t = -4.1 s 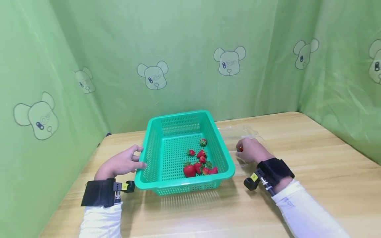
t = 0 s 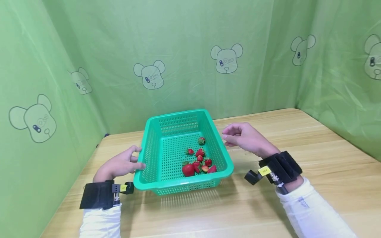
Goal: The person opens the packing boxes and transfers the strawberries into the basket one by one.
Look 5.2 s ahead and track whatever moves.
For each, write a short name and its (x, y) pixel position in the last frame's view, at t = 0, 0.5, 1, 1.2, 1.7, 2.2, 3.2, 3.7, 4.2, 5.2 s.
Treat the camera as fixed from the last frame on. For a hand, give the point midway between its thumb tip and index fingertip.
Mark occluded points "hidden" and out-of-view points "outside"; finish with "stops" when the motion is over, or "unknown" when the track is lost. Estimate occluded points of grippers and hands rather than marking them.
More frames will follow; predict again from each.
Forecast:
small red strawberry with stem: hidden hidden hidden hidden hidden (245, 143) (230, 144) (234, 143) (238, 142) (226, 136)
right hand: (232, 136) (252, 140) (257, 149) (257, 151) (255, 147) (250, 146) (239, 140) (241, 152) (240, 146) (233, 136)

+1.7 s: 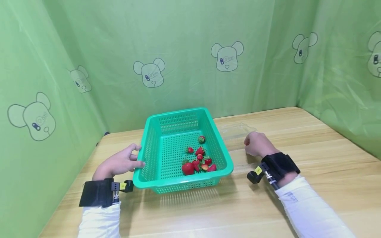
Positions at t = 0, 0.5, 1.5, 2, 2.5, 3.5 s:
small red strawberry with stem: hidden (245, 142) (230, 143) (234, 142) (238, 141) (225, 135)
right hand: (255, 146) (250, 145) (239, 139) (241, 151) (240, 145) (233, 135)

